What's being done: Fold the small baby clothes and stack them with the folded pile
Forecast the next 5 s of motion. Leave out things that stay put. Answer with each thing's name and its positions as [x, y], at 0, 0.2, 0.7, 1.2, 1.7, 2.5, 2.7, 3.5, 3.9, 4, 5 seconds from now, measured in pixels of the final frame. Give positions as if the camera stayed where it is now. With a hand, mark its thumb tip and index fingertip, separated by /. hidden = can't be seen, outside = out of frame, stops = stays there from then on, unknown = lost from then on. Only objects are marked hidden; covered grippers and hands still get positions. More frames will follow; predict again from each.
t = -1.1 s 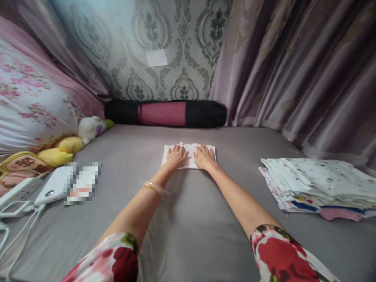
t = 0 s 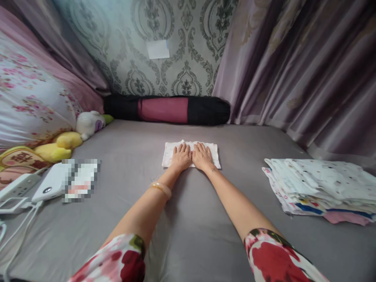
left hand: [191, 152]/[189, 146] [191, 152]/[189, 147] [185, 152]/[182, 146] [176, 156]/[176, 151] [170, 154]/[167, 148] [159, 154]/[160, 148] [158, 153]/[159, 147] [157, 148]/[161, 148] [159, 148]/[162, 148] [160, 149]/[163, 147] [174, 157]/[174, 150]
right hand: [194, 151]/[194, 145] [194, 151]/[194, 145] [187, 151]/[188, 144] [185, 150]/[187, 143] [181, 150]/[184, 143] [173, 150]/[177, 144] [169, 150]/[171, 143] [162, 153]/[164, 145] [162, 154]/[163, 146] [163, 151]/[165, 145] [179, 152]/[180, 145]

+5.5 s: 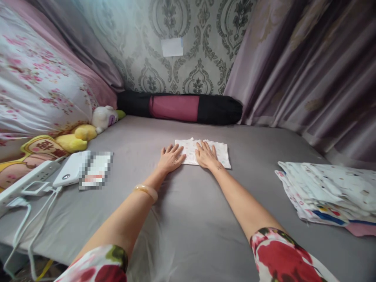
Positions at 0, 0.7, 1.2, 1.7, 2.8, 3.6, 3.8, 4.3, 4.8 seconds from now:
small white printed baby garment: [202, 153] [202, 153] [202, 153] [202, 153] [201, 153] [202, 150] [205, 142] [205, 154] [202, 159]
left hand: [184, 156]/[184, 147] [184, 156]/[183, 147] [184, 155]/[183, 147] [186, 152]/[185, 151] [186, 143]/[185, 140] unknown
right hand: [196, 149]/[197, 143] [205, 150]/[208, 143] [214, 150]/[218, 144] [216, 148]/[215, 147] [222, 151]/[223, 147] [228, 143]/[223, 139] [233, 136]/[228, 131] [236, 161]/[224, 160] [227, 166]/[217, 164]

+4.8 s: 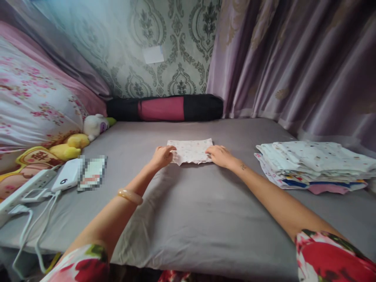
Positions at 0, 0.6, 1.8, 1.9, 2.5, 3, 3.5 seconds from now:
left hand: [170, 155]/[177, 152] [188, 149]/[188, 144] [184, 150]/[182, 144] [183, 149]/[181, 144] [181, 148]/[175, 143] [184, 150]/[183, 145] [190, 150]/[187, 148]
right hand: [212, 154]/[204, 154] [190, 150]/[189, 143] [197, 149]/[199, 142] [198, 148]/[201, 142] [200, 146]/[207, 141] [197, 148]/[199, 142] [193, 148]/[194, 143]

